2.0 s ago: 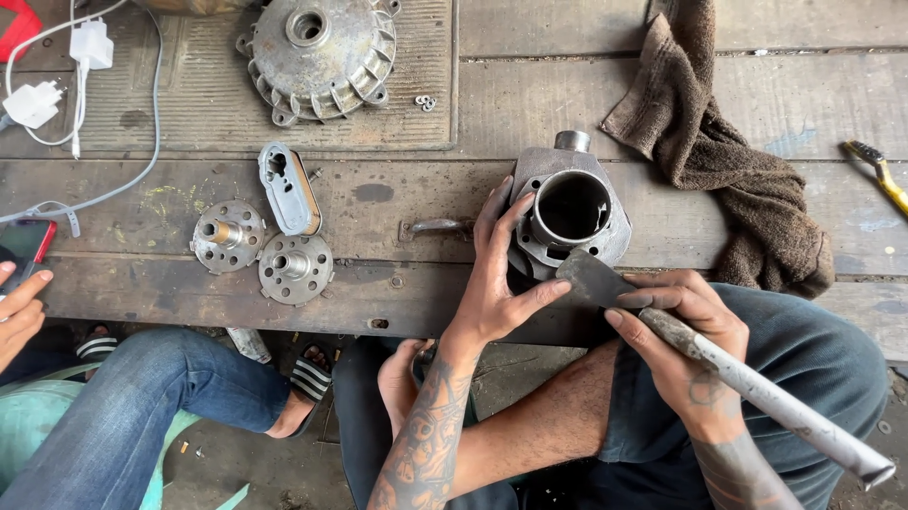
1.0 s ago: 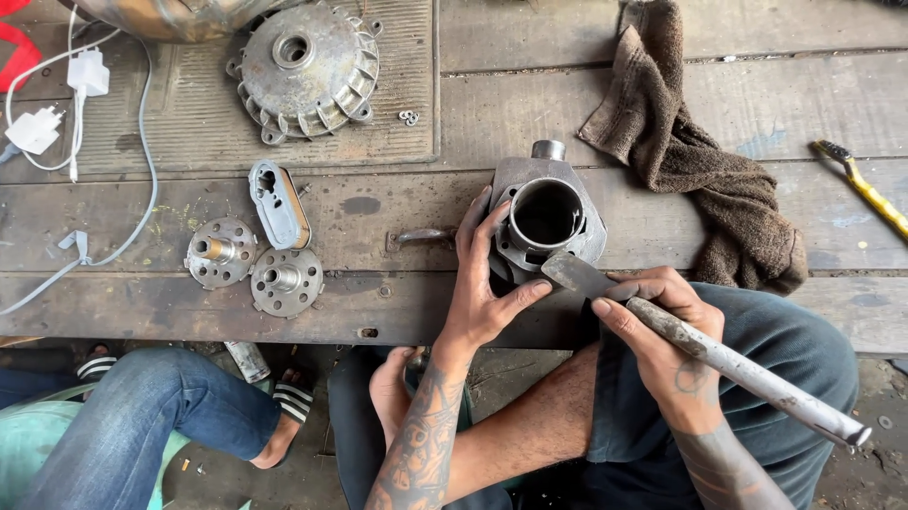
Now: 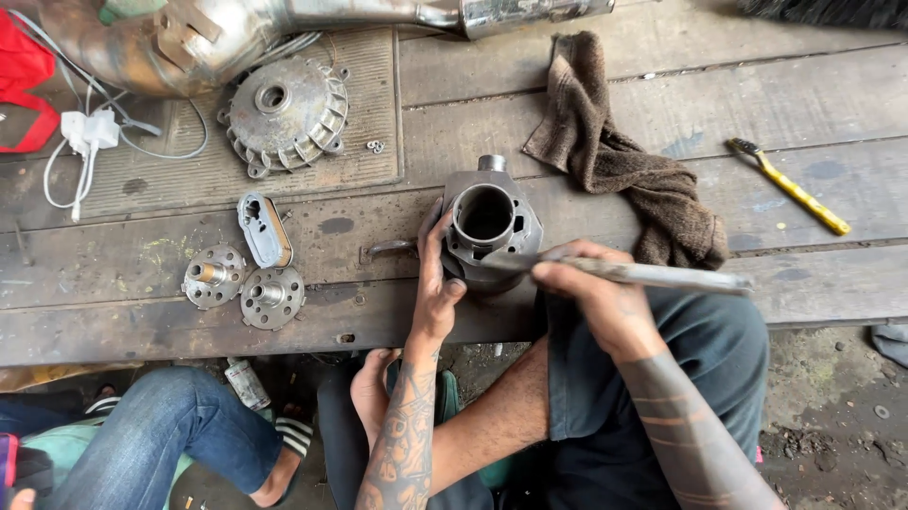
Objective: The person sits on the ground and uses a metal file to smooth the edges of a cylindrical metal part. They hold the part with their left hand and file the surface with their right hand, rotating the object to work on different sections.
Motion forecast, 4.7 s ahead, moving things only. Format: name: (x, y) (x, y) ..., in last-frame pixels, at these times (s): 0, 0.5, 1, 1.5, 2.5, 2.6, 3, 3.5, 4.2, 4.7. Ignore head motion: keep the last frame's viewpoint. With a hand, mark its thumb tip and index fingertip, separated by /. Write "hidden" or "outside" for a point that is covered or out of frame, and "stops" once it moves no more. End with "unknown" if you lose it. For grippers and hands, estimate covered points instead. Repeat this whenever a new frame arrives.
flat metal file with long tubular handle: (619, 272) (658, 290) (663, 308) (617, 323) (601, 302) (600, 300) (597, 313) (604, 305) (611, 301) (612, 314)
left hand: (459, 293)/(454, 213) (498, 255)/(438, 193) (502, 262)/(474, 191) (479, 289)/(445, 210) (484, 293)/(457, 216) (482, 295)/(458, 217) (487, 302)/(455, 219) (484, 297)/(450, 219) stops
right hand: (531, 269)/(545, 271) (567, 262)/(571, 255) (576, 288)/(586, 285) (527, 300)/(543, 290) (512, 291)/(522, 275) (510, 294)/(519, 277) (511, 300)/(521, 281) (517, 293)/(531, 279) (527, 290)/(540, 281) (519, 295)/(533, 283)

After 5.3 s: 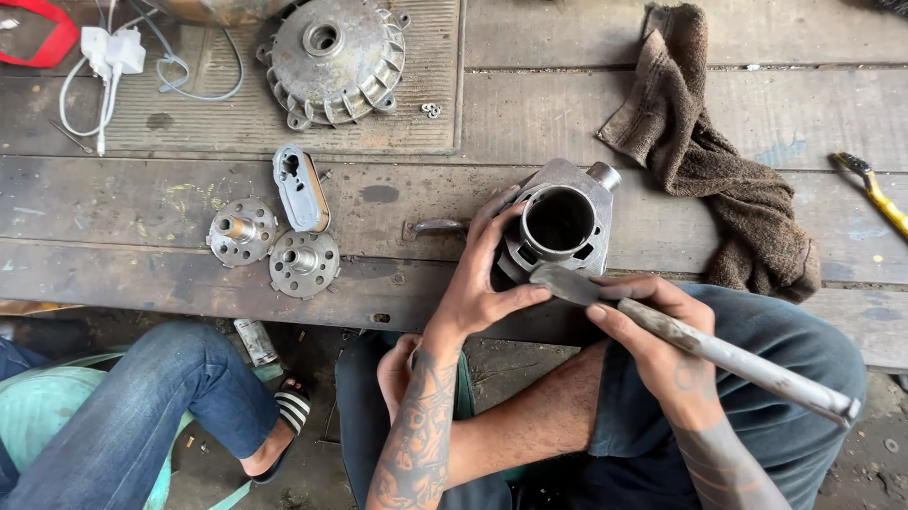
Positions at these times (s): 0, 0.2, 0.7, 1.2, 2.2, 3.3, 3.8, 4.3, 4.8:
flat metal file with long tubular handle: (692, 341) (706, 339) (713, 342) (699, 338) (676, 335) (682, 336) (675, 323) (698, 346) (661, 321)
left hand: (551, 298)/(528, 209) (557, 292)/(526, 207) (553, 287)/(524, 205) (548, 290)/(527, 209) (538, 281)/(523, 206) (545, 280)/(524, 208) (544, 281)/(530, 208) (554, 298)/(524, 211) (541, 293)/(528, 210)
right hand: (584, 306)/(599, 291) (601, 300)/(614, 291) (608, 308)/(619, 301) (596, 304)/(609, 294) (580, 302)/(590, 290) (593, 301)/(600, 289) (582, 295)/(593, 285) (593, 309)/(606, 298) (566, 299)/(576, 283)

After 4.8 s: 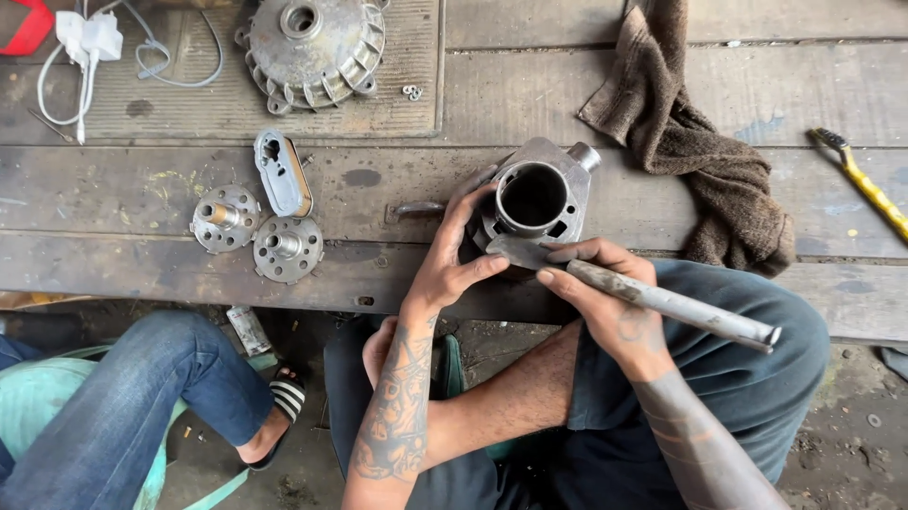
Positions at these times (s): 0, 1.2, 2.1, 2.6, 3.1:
metal engine cylinder block: (536, 204) (531, 206) (519, 205) (513, 203) (512, 200)
flat metal file with long tubular handle: (633, 292) (632, 291) (694, 302) (685, 307) (628, 344)
left hand: (515, 267)/(502, 185) (515, 255)/(498, 183) (478, 249)/(488, 232) (458, 250)/(468, 222) (478, 253)/(480, 184)
right hand: (540, 273)/(551, 258) (545, 269)/(558, 255) (641, 271)/(639, 280) (620, 272)/(623, 274) (544, 295)/(559, 280)

